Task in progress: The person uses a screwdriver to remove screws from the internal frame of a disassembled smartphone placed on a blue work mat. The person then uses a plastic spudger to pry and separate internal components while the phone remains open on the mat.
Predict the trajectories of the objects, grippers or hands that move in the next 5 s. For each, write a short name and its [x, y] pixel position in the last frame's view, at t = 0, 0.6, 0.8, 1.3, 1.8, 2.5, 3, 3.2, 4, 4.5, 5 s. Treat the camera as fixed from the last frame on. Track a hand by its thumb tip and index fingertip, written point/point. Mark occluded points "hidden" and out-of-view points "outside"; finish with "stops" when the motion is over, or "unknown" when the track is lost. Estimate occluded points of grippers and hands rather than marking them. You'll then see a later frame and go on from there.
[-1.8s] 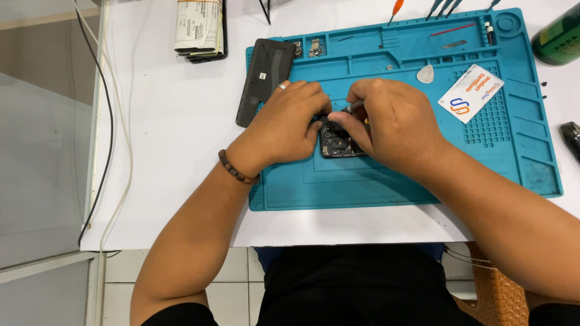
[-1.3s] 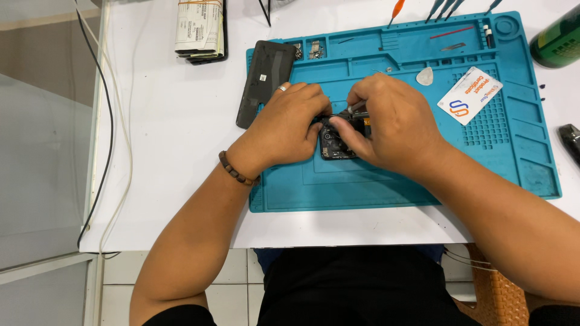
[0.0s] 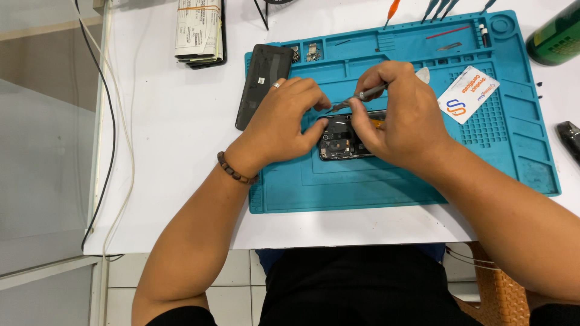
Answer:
gray metal precision blade tool: [363, 94] [363, 94] [355, 99] [353, 98] [341, 99] [349, 96] [341, 103] [349, 98] [347, 98] stops
left hand: [326, 123]/[326, 112] [325, 101]/[322, 102] [322, 102]/[318, 106] [320, 129]/[318, 118] [319, 127]/[319, 117] [319, 127]/[320, 119] [316, 118]/[312, 122] stops
right hand: [353, 102]/[370, 83] [352, 100]/[367, 84] [345, 108]/[355, 92] [342, 106]/[354, 89] [325, 105]/[339, 91] [330, 104]/[352, 88] [334, 117]/[341, 97] [330, 101]/[354, 90] [340, 102]/[348, 94] [338, 99]/[351, 92] [333, 109]/[344, 98]

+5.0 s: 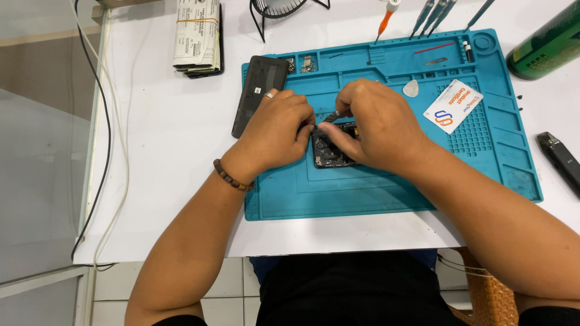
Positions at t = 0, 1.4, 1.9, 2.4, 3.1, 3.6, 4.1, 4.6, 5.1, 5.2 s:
gray metal precision blade tool: [342, 112] [340, 114] [342, 112] [338, 113] [345, 109] [350, 105] [356, 98] [360, 100] [345, 126] [346, 125]
left hand: [308, 126]/[307, 131] [308, 126]/[307, 131] [309, 125]/[308, 131] [307, 126]/[307, 132] [308, 127]/[311, 128] [312, 131]/[314, 129] [316, 125]/[310, 133] [316, 107]/[313, 112] [314, 105]/[318, 103] [312, 103]/[318, 102]
right hand: [329, 119]/[339, 108] [332, 114]/[336, 110] [331, 115]/[341, 105] [337, 117]/[338, 108] [340, 112]/[348, 102] [343, 108]/[351, 98] [348, 104]/[361, 85] [351, 105]/[366, 86] [339, 133]/[344, 115] [338, 132]/[345, 115]

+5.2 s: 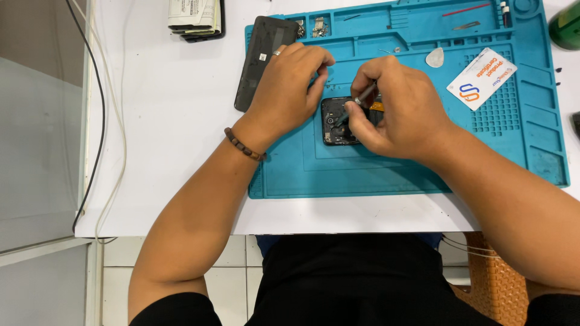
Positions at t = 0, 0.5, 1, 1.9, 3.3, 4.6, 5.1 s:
gray metal precision blade tool: [362, 98] [357, 104] [345, 115] [355, 111] [356, 106] [340, 89] [341, 90]
left hand: [324, 72]/[330, 71] [332, 106]/[326, 104] [329, 104]/[326, 106] [331, 104]/[327, 105] [343, 123]/[351, 112] [357, 96]/[356, 76] [358, 111]/[356, 63]
right hand: [352, 106]/[361, 86] [333, 107]/[359, 95] [343, 122]/[345, 118] [343, 123]/[350, 105] [344, 116]/[344, 86] [430, 34]/[441, 10] [438, 31]/[448, 15]

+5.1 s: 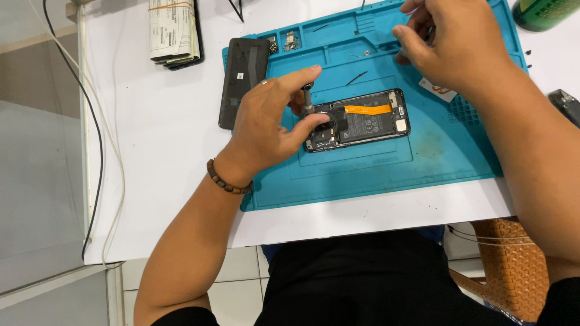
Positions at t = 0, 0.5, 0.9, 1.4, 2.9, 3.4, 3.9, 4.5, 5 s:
left hand: [328, 117]/[316, 74] [319, 111]/[312, 71] [306, 114]/[313, 70] [303, 113]/[312, 71] [325, 114]/[311, 74] [321, 108]/[312, 73] stops
right hand: [400, 31]/[407, 15] [391, 44]/[398, 27] [391, 46]/[396, 26] [389, 50]/[393, 29] [389, 53]/[393, 32] stops

